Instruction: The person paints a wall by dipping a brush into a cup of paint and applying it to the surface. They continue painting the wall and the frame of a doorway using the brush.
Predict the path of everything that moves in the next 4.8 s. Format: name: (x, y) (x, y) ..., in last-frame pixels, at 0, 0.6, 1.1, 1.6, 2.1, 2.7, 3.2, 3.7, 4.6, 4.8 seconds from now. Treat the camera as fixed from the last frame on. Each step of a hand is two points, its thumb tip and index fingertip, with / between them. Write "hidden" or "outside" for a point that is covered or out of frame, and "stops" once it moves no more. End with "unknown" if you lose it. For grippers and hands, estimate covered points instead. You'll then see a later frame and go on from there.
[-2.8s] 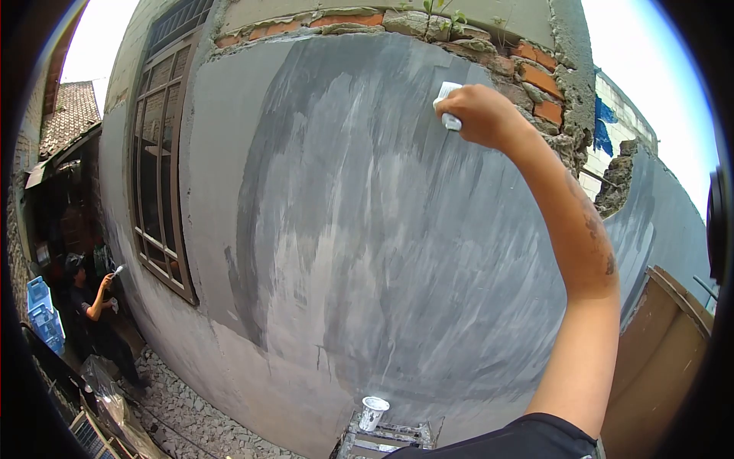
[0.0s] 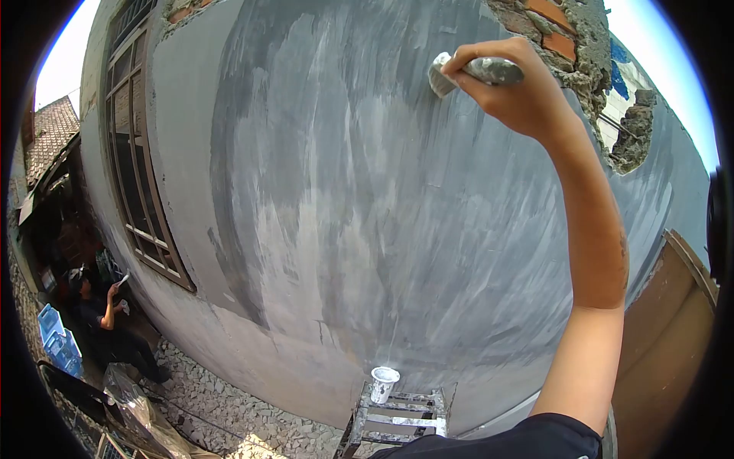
paint-stained flat paintbrush: hidden hidden (441, 232) (459, 234) (462, 244) (418, 302) (383, 369) (402, 278) (355, 339) (376, 384)

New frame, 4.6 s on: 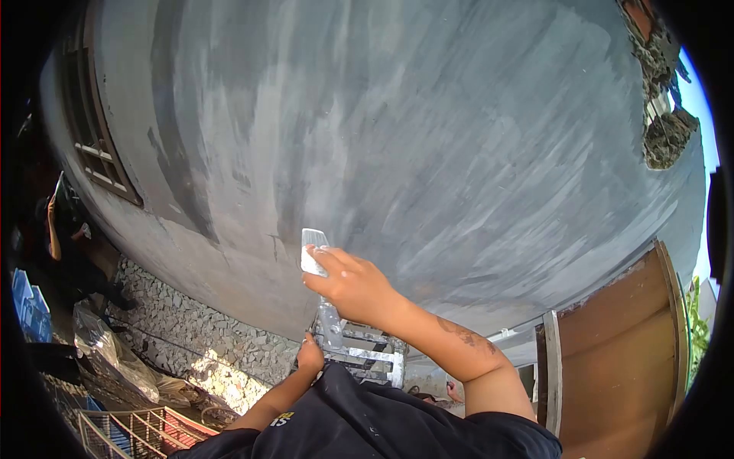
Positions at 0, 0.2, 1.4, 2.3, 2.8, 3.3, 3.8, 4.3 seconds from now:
paint-stained flat paintbrush: (320, 278) (341, 327) (514, 332) (549, 306) (462, 334) (489, 317) (576, 305) (525, 317)
left hand: (315, 344)/(310, 341) (330, 343)/(322, 335) (310, 341)/(305, 331) stops
right hand: (324, 292)/(314, 282) (347, 335)/(339, 326) (517, 328)/(518, 323) (549, 307)/(553, 303) (466, 333)/(467, 331) (491, 318)/(493, 315) (580, 309)/(581, 303) (528, 315)/(529, 311)

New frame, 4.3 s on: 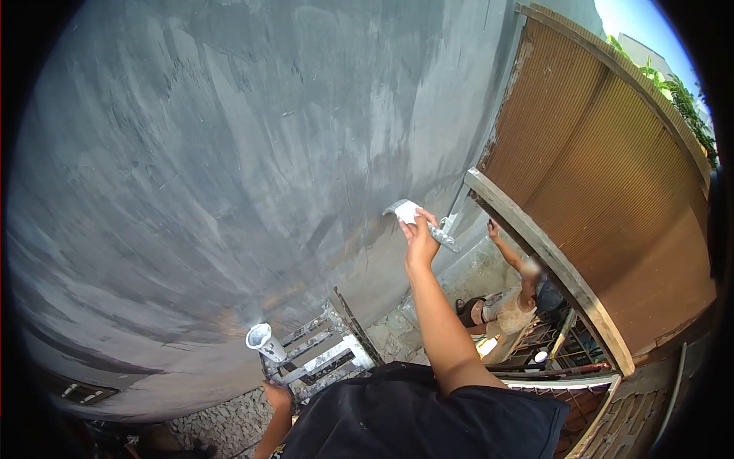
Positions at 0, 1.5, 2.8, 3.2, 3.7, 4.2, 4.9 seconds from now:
paint-stained flat paintbrush: (419, 220) (431, 124) (363, 251) (340, 163) (325, 211) (323, 297) (305, 283)
right hand: (419, 215)/(419, 210) (440, 116)/(435, 111) (359, 246)/(356, 245) (339, 158)/(336, 153) (317, 204)/(316, 203) (317, 299)/(318, 298) (300, 287)/(302, 285)

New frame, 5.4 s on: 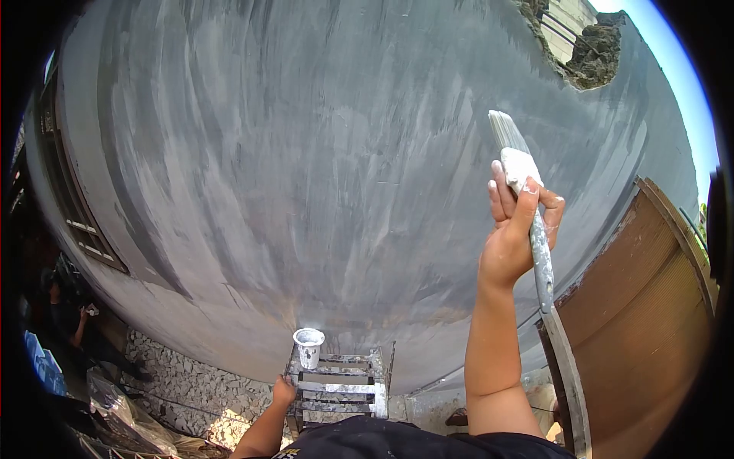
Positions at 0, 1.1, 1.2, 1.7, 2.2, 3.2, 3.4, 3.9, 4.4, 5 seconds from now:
paint-stained flat paintbrush: (524, 187) (432, 286) (480, 221) (470, 216) (418, 239) (474, 71) (389, 280) (372, 154) (374, 70) (324, 40)
right hand: (530, 186)/(528, 186) (425, 276)/(425, 279) (481, 212)/(476, 217) (476, 200)/(471, 212) (412, 248)/(388, 221) (486, 88)/(458, 65) (396, 289)/(387, 282) (386, 174)/(381, 161) (383, 85)/(363, 61) (323, 75)/(302, 56)

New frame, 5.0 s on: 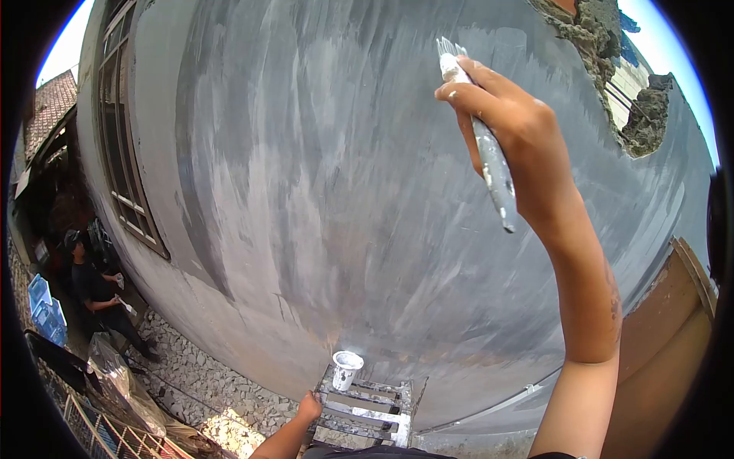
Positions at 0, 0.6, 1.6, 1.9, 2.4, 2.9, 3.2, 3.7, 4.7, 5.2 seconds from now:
paint-stained flat paintbrush: (468, 103) (338, 195) (311, 91) (279, 141) (276, 311) (395, 377) (408, 405) (409, 411) (477, 388) (365, 362)
right hand: (460, 133)/(450, 113) (347, 210)/(329, 194) (321, 102)/(320, 101) (295, 144)/(279, 145) (297, 309)/(291, 308) (396, 374)/(392, 373) (408, 401)/(404, 402) (414, 409)/(410, 408) (481, 393)/(475, 367) (350, 357)/(344, 330)

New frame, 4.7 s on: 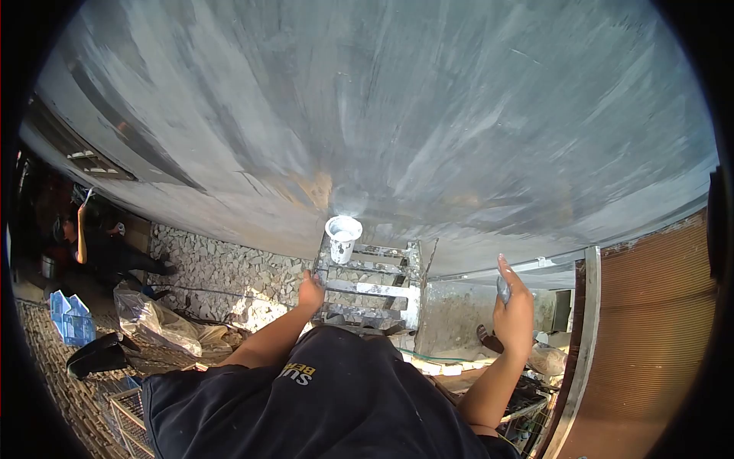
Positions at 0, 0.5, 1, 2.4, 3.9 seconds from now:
paint-stained flat paintbrush: (503, 288) (349, 305) (457, 363) (451, 405) (299, 315)
left hand: (316, 276)/(310, 274) (318, 275)/(314, 274) (317, 278)/(311, 274) (317, 278)/(312, 277) (305, 293)/(317, 304)
right hand: (507, 294)/(503, 258) (325, 293)/(307, 245) (445, 331)/(444, 277) (457, 375)/(461, 325) (298, 327)/(292, 315)

